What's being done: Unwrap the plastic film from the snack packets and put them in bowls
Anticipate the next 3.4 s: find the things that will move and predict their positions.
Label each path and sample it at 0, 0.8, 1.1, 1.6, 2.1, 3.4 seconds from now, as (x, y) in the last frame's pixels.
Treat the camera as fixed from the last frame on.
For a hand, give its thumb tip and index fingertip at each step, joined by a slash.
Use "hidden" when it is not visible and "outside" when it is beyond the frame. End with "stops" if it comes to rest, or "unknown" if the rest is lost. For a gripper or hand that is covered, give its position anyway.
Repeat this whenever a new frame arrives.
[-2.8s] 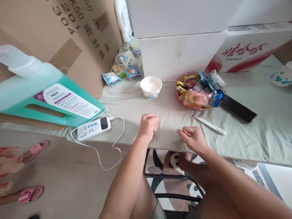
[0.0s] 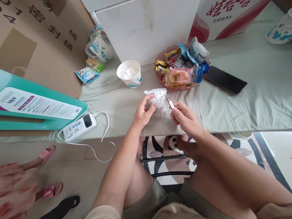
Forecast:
white utility knife: (172, 106) (167, 108) (181, 101) (192, 102) stops
white snack packet: (157, 100) (141, 93) (149, 101) (159, 107) (163, 107) (157, 112)
clear plastic film: (157, 102) (141, 93) (149, 101) (155, 103) (154, 104) (156, 110)
left hand: (155, 104)/(155, 96) (138, 96)/(129, 94) (148, 105)/(139, 101) (147, 102)/(145, 105) (140, 104)/(138, 105) (141, 107)/(136, 112)
right hand: (171, 108)/(169, 112) (168, 111)/(168, 117) (184, 104)/(182, 103) (165, 115)/(165, 100) (178, 105)/(177, 105) (173, 117)/(168, 109)

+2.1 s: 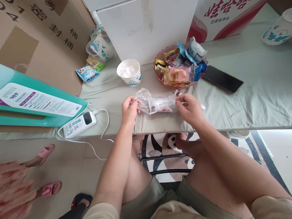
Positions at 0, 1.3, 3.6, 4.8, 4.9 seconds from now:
white snack packet: (162, 105) (156, 110) hidden (177, 42) (173, 43)
clear plastic film: (153, 102) (155, 108) (156, 108) (158, 108) (159, 108)
left hand: (139, 102)/(137, 103) (140, 105)/(135, 110) (139, 97)/(135, 101) (142, 97)/(141, 101) (143, 97)/(141, 101)
right hand: (177, 102)/(175, 103) (171, 115)/(167, 107) unknown

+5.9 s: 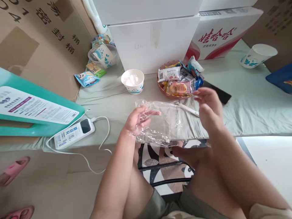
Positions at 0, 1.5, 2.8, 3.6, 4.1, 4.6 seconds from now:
clear plastic film: (161, 123) (170, 114) (172, 126) (173, 107) (171, 112) (167, 124)
left hand: (146, 106)/(143, 114) (144, 100)/(142, 108) (153, 107)/(149, 109) (164, 110)/(168, 114) (162, 115)/(162, 113) (156, 111)/(158, 117)
right hand: (197, 103)/(193, 87) (202, 103)/(201, 102) (202, 110)/(202, 105) (178, 113)/(181, 116) (182, 115)/(178, 111) (183, 114)/(181, 108)

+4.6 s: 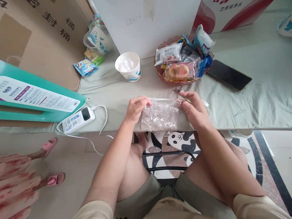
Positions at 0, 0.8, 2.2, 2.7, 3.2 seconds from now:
clear plastic film: (162, 114) (168, 104) (138, 94) (129, 64) (128, 63)
left hand: (149, 100)/(151, 106) (159, 105)/(156, 93) (141, 92)/(138, 90) (131, 69)/(129, 61) (133, 60)/(129, 59)
right hand: (181, 103)/(179, 97) (175, 105)/(174, 105) (176, 106)/(173, 107) (173, 107)/(171, 111) (173, 107)/(172, 110)

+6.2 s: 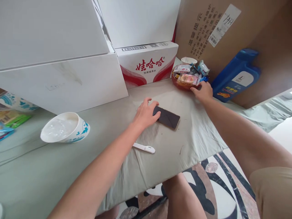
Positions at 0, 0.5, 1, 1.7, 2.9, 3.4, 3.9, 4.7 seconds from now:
white paper cup with blue print, holding film scraps: (65, 128) (65, 128) (65, 128) (86, 122) hidden (188, 85) stops
red translucent snack bowl: (188, 78) (187, 70) (185, 70) stops
clear plastic bowl: (16, 102) (16, 102) (16, 102) (16, 102) (16, 102) (16, 102) (16, 106) (3, 136)
empty white paper cup with blue print: (17, 102) (17, 102) (17, 102) (17, 102) (17, 102) (17, 102) (7, 107) outside
left hand: (158, 112)/(158, 106) (158, 108)/(160, 103) (118, 119)/(119, 113) (76, 145)/(76, 134) (115, 134)/(111, 128) (74, 150)/(78, 142) (33, 162)/(40, 153) outside
right hand: (191, 89)/(196, 87) (189, 80)/(193, 76) (164, 94)/(158, 100) (93, 134)/(92, 128) unknown

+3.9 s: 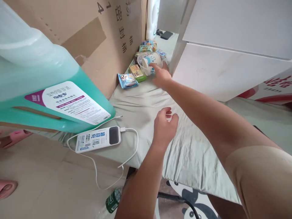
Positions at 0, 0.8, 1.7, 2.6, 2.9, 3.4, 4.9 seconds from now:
clear plastic bowl: (150, 63) (181, 88) (235, 124) stops
empty white paper cup with blue print: (150, 61) (184, 90) (209, 107) (185, 102) stops
light blue film-wrapped snack packet: (128, 80) (128, 80) (128, 80) (129, 81) (136, 80) (226, 137) (191, 132)
green and yellow cracker packet: (138, 73) (138, 73) (138, 73) (135, 71) (141, 72) (198, 108) (219, 145)
left hand: (174, 115)/(172, 110) (150, 111)/(152, 110) (179, 115)/(178, 115) (150, 111)/(149, 114) (150, 112)/(149, 115) (151, 110)/(150, 115) (203, 125)/(204, 128)
right hand: (151, 79)/(150, 69) (186, 114)/(178, 112) (214, 125)/(201, 123) (132, 90)/(131, 78) (135, 88)/(138, 82) (223, 161)/(219, 138) (237, 155)/(232, 150)

